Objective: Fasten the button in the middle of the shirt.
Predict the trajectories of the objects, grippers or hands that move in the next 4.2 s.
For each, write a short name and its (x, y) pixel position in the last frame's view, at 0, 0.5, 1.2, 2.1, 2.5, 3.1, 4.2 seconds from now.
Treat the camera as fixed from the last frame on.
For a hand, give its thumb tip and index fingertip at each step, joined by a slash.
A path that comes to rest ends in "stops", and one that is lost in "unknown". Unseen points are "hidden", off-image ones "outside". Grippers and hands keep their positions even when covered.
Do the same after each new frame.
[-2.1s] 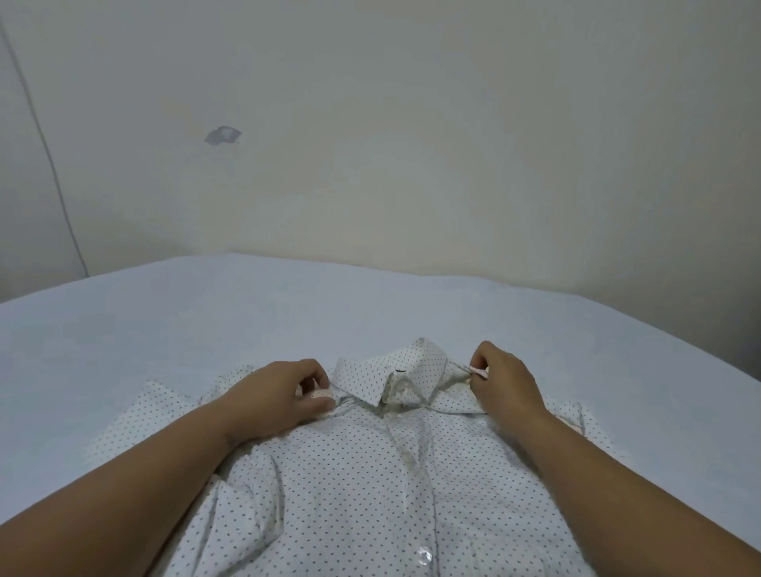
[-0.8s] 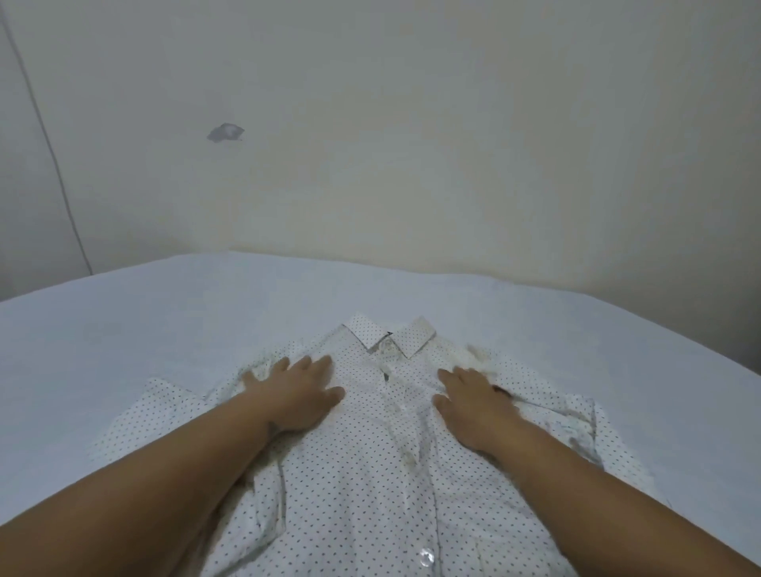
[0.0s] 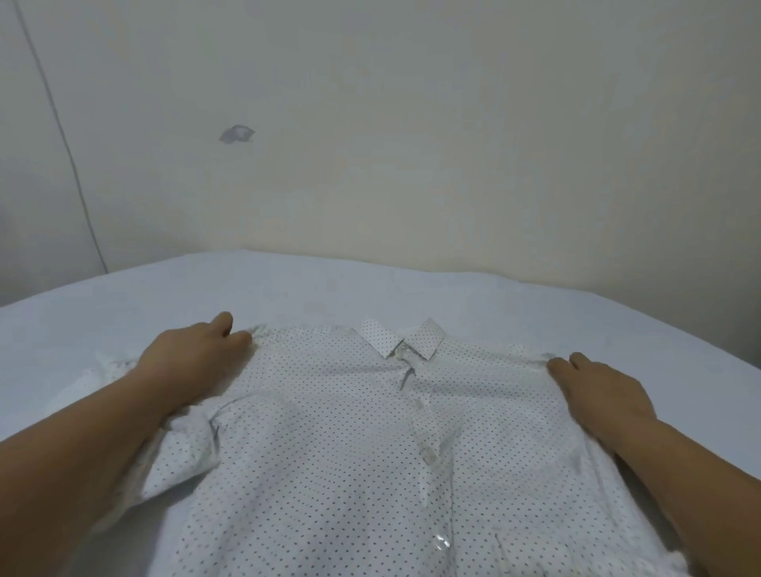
white polka-dot shirt: (398, 464) (395, 474) (396, 534) outside outside outside outside
left hand: (239, 353)/(228, 344) (219, 380)/(211, 361) (260, 432)/(255, 428) (188, 484)/(168, 480) (169, 517)/(182, 503) outside outside
right hand: (579, 395)/(558, 369) (546, 408)/(538, 387) (540, 478)/(543, 458) outside outside/(628, 554) outside outside

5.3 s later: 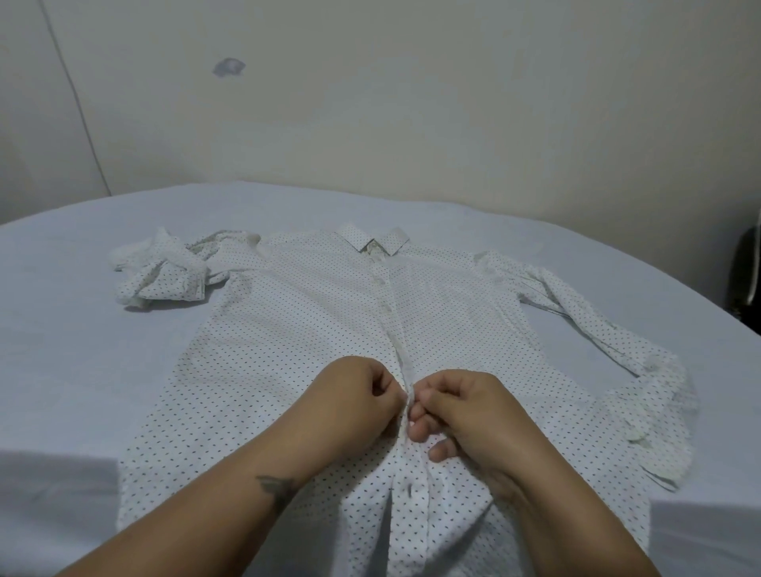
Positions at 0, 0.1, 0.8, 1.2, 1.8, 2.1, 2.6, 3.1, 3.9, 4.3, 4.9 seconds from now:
white polka-dot shirt: (395, 363) (395, 362) (393, 360) (395, 367) (400, 396) (400, 402) (397, 414) (398, 436) stops
left hand: (402, 384)/(396, 405) (398, 380)/(396, 404) (397, 382)/(388, 373) (370, 397)/(395, 386) (401, 465)/(386, 457) (361, 469)/(374, 451) (375, 542)/(369, 532) (416, 512)/(418, 524) (409, 513)/(415, 524) (406, 497)/(390, 489) (402, 499)/(387, 500)
right hand: (415, 395)/(406, 402) (405, 404)/(406, 404) (401, 396)/(407, 415) (369, 465)/(420, 434) (418, 480)/(429, 492) (422, 479)/(426, 494) (411, 500)/(416, 520) (426, 508)/(430, 519) (426, 520)/(418, 529) (413, 516)/(421, 534) (411, 511)/(415, 540)

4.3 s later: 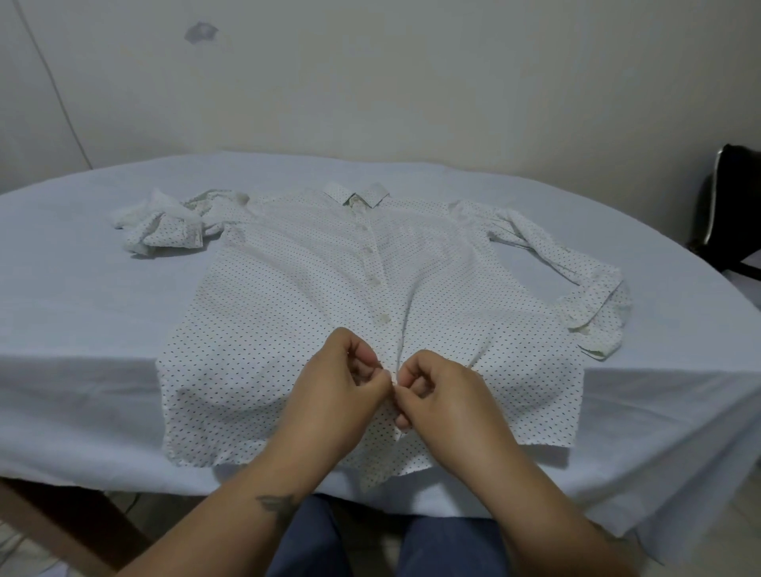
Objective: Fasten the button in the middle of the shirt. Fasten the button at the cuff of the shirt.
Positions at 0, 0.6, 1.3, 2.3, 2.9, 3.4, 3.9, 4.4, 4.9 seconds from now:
white polka-dot shirt: (378, 321) (379, 322) (376, 305) (376, 271) (383, 265) (384, 265) (372, 276) (373, 280) (381, 269)
left hand: (387, 372)/(374, 363) (384, 373)/(371, 370) (454, 278)/(453, 268) (517, 271)/(524, 269) (618, 249)/(634, 236) (490, 234)/(505, 218) (421, 258)/(441, 248) (410, 289)/(416, 266) (442, 271)/(436, 257)
right hand: (394, 385)/(399, 393) (392, 382)/(395, 397) (460, 271)/(452, 275) (576, 243)/(552, 234) (597, 229)/(564, 221) (555, 221)/(550, 227) (504, 231)/(491, 229) (475, 234)/(487, 224) (466, 226)/(463, 218)

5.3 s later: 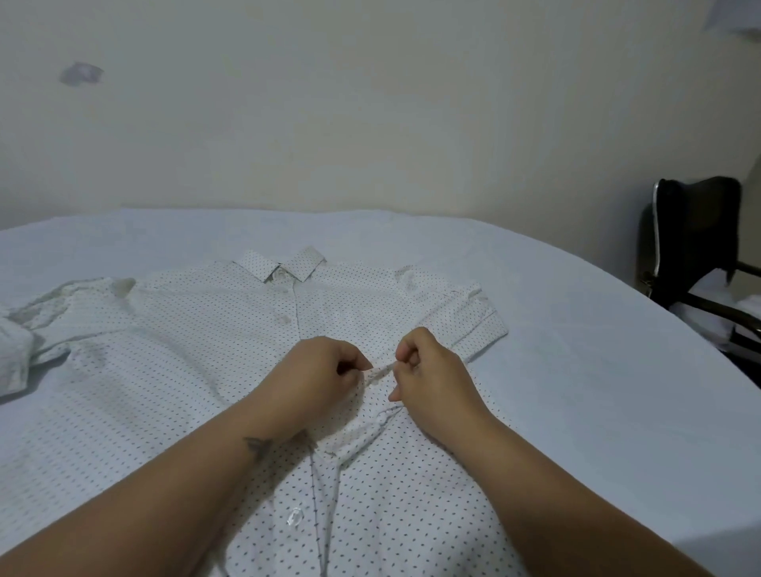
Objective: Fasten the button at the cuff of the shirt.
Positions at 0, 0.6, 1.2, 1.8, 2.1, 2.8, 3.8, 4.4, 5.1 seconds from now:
left hand: (359, 367)/(372, 367) (378, 369)/(374, 375) (367, 368)/(370, 371) (377, 369)/(375, 375) (387, 376)/(378, 373) (386, 373)/(379, 374) (384, 366)/(378, 365) (386, 368)/(376, 366) (379, 361)/(372, 358)
right hand: (396, 361)/(394, 364) (370, 380)/(377, 388) (370, 378)/(376, 387) (376, 371)/(380, 386) (383, 368)/(379, 385) (380, 374)/(389, 363) (382, 368)/(380, 361) (376, 363)/(382, 363) (381, 364)/(386, 370)

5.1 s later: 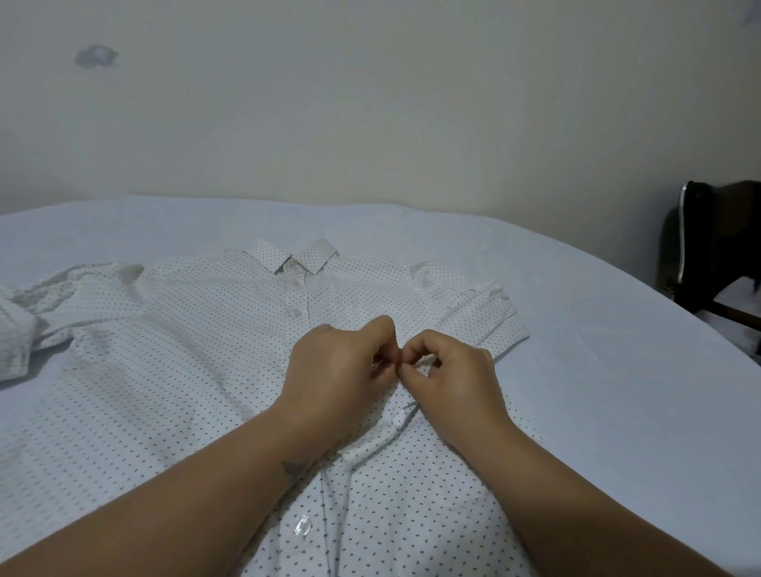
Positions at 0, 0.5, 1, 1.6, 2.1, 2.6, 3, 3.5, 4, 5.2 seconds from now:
white polka-dot shirt: (309, 402) (309, 402) (308, 403) (310, 404) (306, 406) (300, 410) (297, 407) stops
left hand: (394, 360)/(387, 357) (391, 345)/(385, 341) (391, 360)/(390, 351) (408, 362)/(406, 356) (346, 394)/(361, 380) (346, 401)/(339, 400) (351, 402)/(339, 406) (353, 386)/(346, 398) (358, 379)/(353, 385) (356, 402)/(352, 397)
right hand: (396, 364)/(401, 371) (391, 355)/(399, 355) (391, 358)/(397, 365) (402, 352)/(409, 357) (394, 371)/(404, 379) (342, 422)/(345, 416) (348, 413)/(343, 422) (348, 393)/(352, 402) (353, 389)/(355, 402) (364, 394)/(362, 403)

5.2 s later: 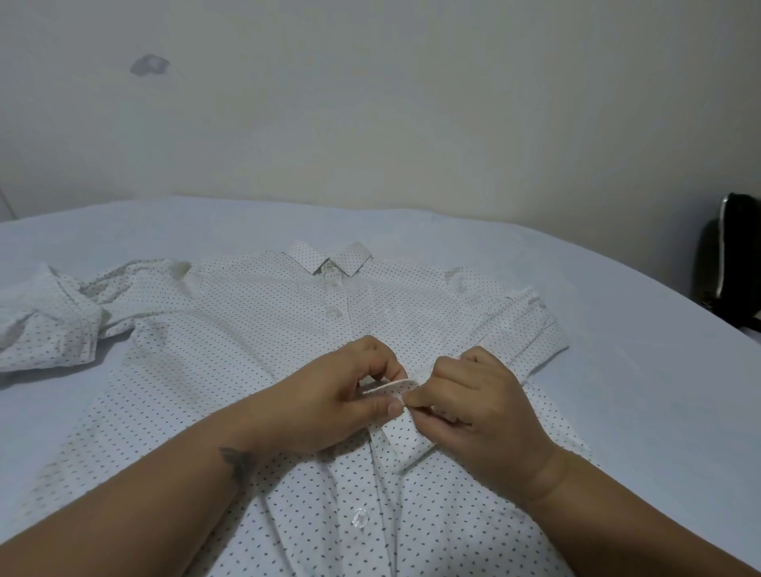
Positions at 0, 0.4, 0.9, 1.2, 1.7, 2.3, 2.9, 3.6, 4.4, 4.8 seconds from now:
white polka-dot shirt: (345, 404) (346, 402) (347, 402) (348, 402) (347, 403) (346, 400) (333, 394) (322, 391) (254, 386) (278, 386)
left hand: (408, 402)/(406, 397) (408, 401)/(411, 388) (405, 387)/(410, 378) (407, 385)/(408, 378) (399, 392)/(394, 386) (430, 465)/(424, 361) (379, 400)/(405, 409) (126, 322)/(130, 296) (46, 367)/(73, 379) (6, 339)/(53, 319)
right hand: (413, 394)/(413, 403) (409, 394)/(414, 384) (408, 391)/(412, 393) (410, 393)/(409, 394) (410, 386)/(408, 390) (425, 368)/(424, 371) (393, 421)/(417, 438) (302, 395)/(320, 409) (142, 266)/(172, 302) (197, 294)/(222, 289)

